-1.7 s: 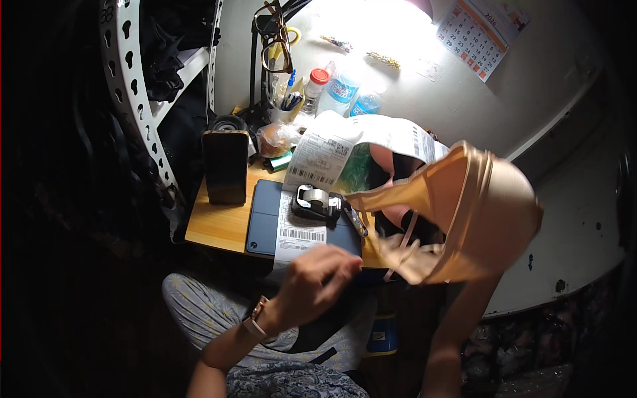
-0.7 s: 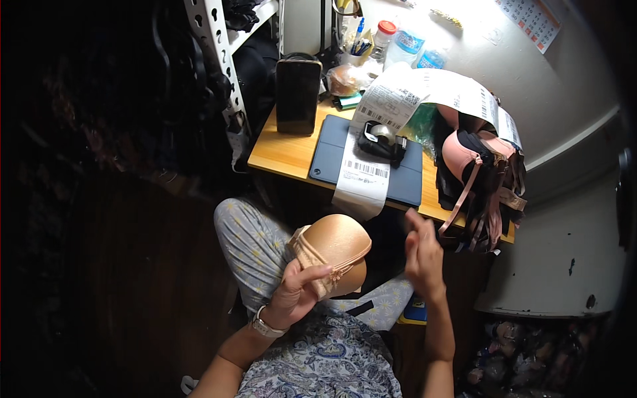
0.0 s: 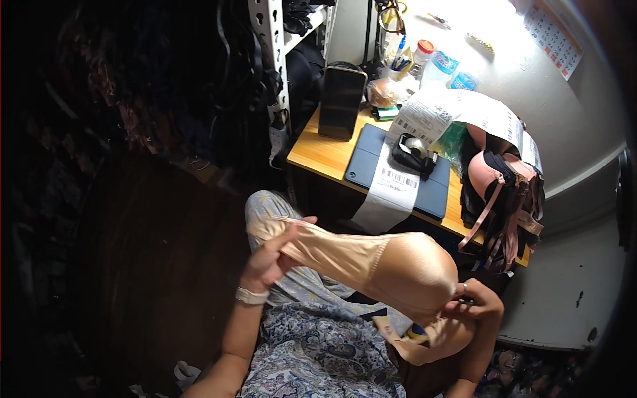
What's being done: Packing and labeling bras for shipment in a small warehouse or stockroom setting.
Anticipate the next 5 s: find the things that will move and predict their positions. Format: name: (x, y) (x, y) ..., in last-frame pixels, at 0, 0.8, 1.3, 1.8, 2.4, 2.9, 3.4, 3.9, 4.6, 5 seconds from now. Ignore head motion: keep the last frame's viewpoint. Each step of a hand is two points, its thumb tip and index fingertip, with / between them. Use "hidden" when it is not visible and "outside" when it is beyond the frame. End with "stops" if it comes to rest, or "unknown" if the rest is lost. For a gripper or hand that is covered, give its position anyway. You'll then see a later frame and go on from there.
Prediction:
beige padded bra: (403, 274) (347, 281) (314, 288) (311, 283) (316, 263) (308, 264) stops
metal thread snips: (386, 272) (361, 265) (391, 270) (384, 298) (403, 254) (404, 287) (395, 303) (381, 270) (381, 300) (392, 292)
left hand: (290, 226)/(310, 220) (332, 260)/(337, 256) (236, 237)/(233, 232) (356, 273)/(342, 284) (345, 266)/(343, 269) (354, 281)/(355, 267) (356, 284)/(356, 270) (352, 278)/(357, 271) (356, 283)/(361, 275) (351, 274)/(358, 270)
right hand: (451, 309)/(440, 301) (363, 275)/(367, 256) (378, 271)/(389, 276) (373, 301)/(373, 309) (378, 258)/(378, 256) (380, 282)/(393, 263) (378, 285)/(385, 274) (377, 284)/(389, 261) (373, 297)/(377, 267) (374, 296)/(395, 275)

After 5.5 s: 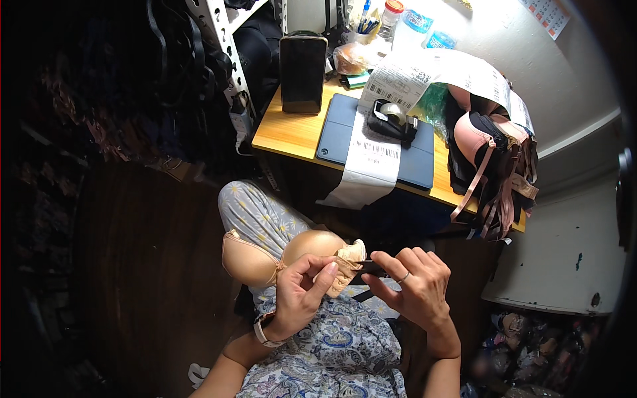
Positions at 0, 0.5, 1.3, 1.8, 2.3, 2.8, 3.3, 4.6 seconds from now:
metal thread snips: (364, 268) (381, 288) (369, 307) (381, 315) (379, 283) (369, 268) (380, 285) (367, 268)
left hand: (332, 268)/(338, 261) (334, 271)/(338, 263) (348, 277)/(347, 267) (341, 271)/(341, 265) (337, 268)/(336, 264) (339, 272)/(338, 267) (335, 269)/(333, 266) (334, 274)/(330, 271)
right hand: (367, 276)/(379, 256) (366, 279)/(372, 263) (358, 292)/(371, 275) (367, 287)/(376, 275) (366, 287)/(378, 264) (370, 277)/(378, 259) (374, 272)/(381, 242) (371, 281)/(377, 250)

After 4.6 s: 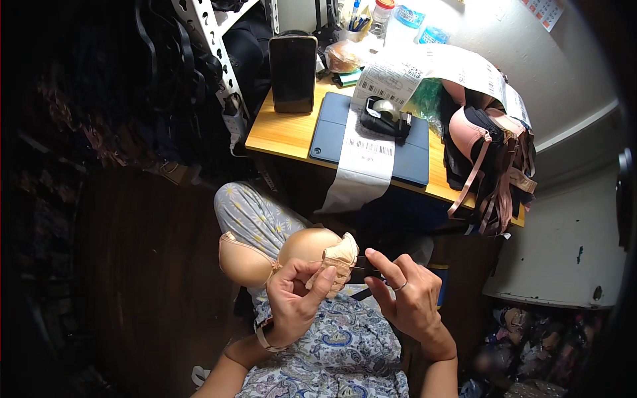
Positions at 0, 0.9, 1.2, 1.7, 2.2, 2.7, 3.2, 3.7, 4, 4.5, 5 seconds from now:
metal thread snips: (362, 267) (398, 276) (390, 284) (394, 264) (362, 272) (380, 292) (392, 264) (364, 311) (380, 305) (395, 306) (390, 303)
left hand: (329, 274)/(325, 271) (336, 280)/(326, 272) (337, 278)/(330, 274) (335, 278)/(329, 272) (335, 278)/(327, 271) (331, 272)/(332, 273) (330, 269)/(338, 264) (334, 273)/(339, 267) (341, 282)/(341, 279) (336, 278)/(335, 277) (335, 272)/(334, 269)
right hand: (367, 280)/(371, 249) (374, 278)/(384, 242) (368, 273)/(371, 261) (369, 270)/(378, 247) (364, 282)/(372, 260) (359, 286)/(368, 268) (371, 262)/(362, 271) (364, 276)/(363, 263) (366, 282)/(372, 275) (373, 273)/(373, 262) (367, 284)/(381, 271)

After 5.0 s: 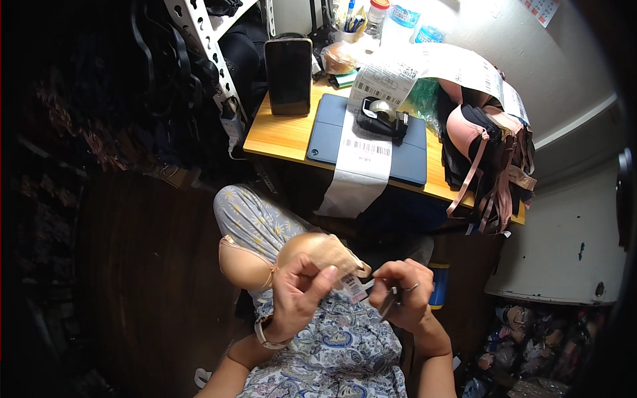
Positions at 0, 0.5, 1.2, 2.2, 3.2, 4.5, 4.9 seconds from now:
metal thread snips: (388, 303) (362, 266) (366, 263) (365, 263) (390, 296) (374, 306) (376, 302)
left hand: (333, 272)/(332, 269) (325, 267)/(329, 261) (324, 269)/(328, 260) (323, 274)/(326, 258) (339, 277)/(336, 270) (335, 283)/(326, 278) (342, 283)/(336, 274)
right hand: (365, 284)/(378, 272) (354, 274)/(366, 253) (361, 273)/(374, 252) (358, 275)/(373, 251) (356, 287)/(371, 272) (361, 272)/(362, 262) (362, 277)/(370, 270)

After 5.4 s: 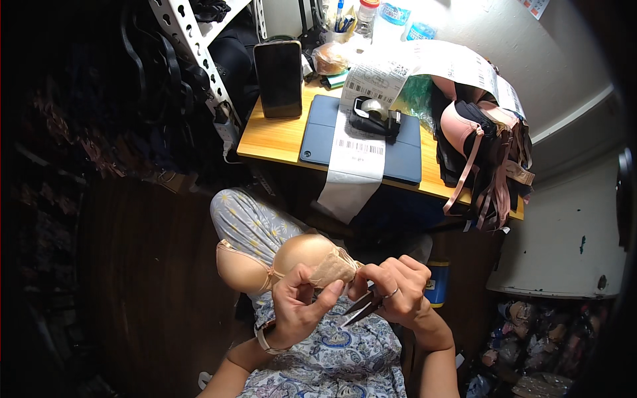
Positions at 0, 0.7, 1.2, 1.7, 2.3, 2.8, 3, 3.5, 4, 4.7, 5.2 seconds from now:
metal thread snips: (362, 306) (363, 269) (368, 308) (381, 286) (366, 268) (364, 257) (362, 255) (356, 260) (374, 282) (394, 277) (394, 282)
left hand: (335, 284)/(330, 276) (325, 273)/(330, 251) (333, 284)/(328, 269) (334, 278)/(332, 270) (332, 272)/(333, 257) (342, 280)/(340, 244) (342, 283)/(345, 247) (343, 273)/(346, 251) (346, 277)/(353, 259) (346, 277)/(348, 265) (346, 286)/(341, 273)
right hand: (355, 281)/(363, 270) (355, 279)/(369, 255) (360, 274)/(360, 261) (362, 277)/(373, 257) (360, 274)/(369, 254) (361, 269)/(370, 241) (360, 266)/(367, 241) (362, 271)/(366, 243) (365, 284)/(350, 258) (363, 280)/(370, 259) (384, 277)/(374, 266)

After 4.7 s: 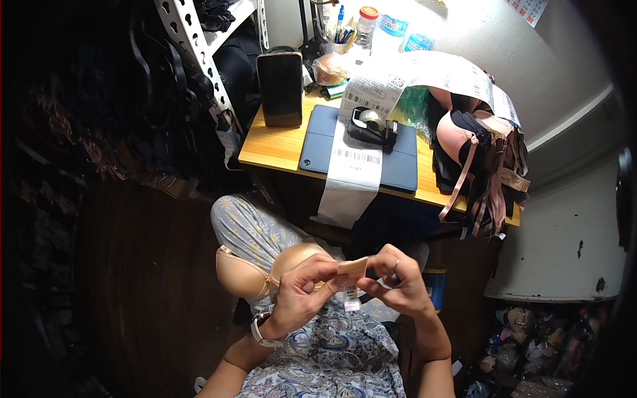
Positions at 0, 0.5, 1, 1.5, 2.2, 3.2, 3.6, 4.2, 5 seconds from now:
beige padded bra: (276, 271) (281, 272) (325, 306) (316, 294) (319, 292) (336, 262) (346, 268) (317, 225) (360, 285)
metal thread snips: (390, 281) (388, 286) (499, 286) (449, 277) (455, 275) (484, 283) (406, 146) (395, 142) (395, 142)
left hand: (343, 281)/(346, 270) (343, 290)/(338, 277) (174, 275)/(191, 271) (190, 235)/(197, 225) (199, 233)/(193, 220) (274, 260)/(275, 237) (312, 272)/(323, 258) (223, 246)/(255, 215) (331, 283)/(311, 252)
right hand: (360, 284)/(367, 264) (381, 281)/(371, 271) (490, 271)/(492, 272) (438, 272)/(440, 279) (446, 267)/(444, 273) (475, 277)/(474, 273) (421, 160)/(428, 139) (368, 249)/(353, 246) (407, 208)/(406, 210)

